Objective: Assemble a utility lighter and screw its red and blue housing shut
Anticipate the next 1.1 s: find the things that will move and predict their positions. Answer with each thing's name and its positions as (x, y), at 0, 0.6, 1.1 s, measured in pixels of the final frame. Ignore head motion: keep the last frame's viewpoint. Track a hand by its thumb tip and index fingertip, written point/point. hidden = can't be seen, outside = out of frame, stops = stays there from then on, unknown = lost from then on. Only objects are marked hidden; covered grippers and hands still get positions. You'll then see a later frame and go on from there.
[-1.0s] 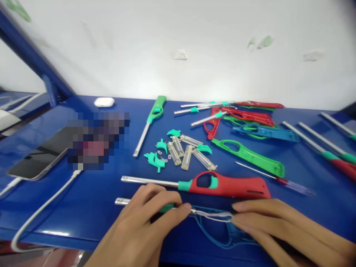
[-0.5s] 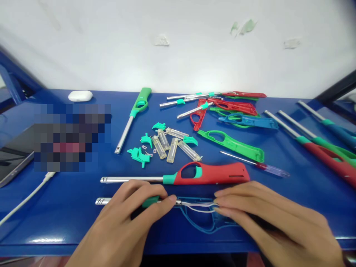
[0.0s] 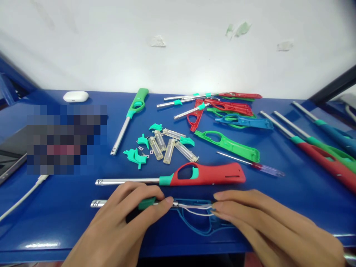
right hand: (232, 218)/(214, 214) (238, 212)/(215, 210) (250, 240)/(213, 207)

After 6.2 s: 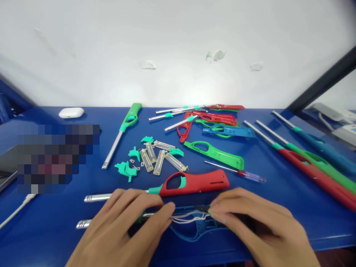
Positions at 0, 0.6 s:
blue lighter housing half: (199, 222) (208, 228)

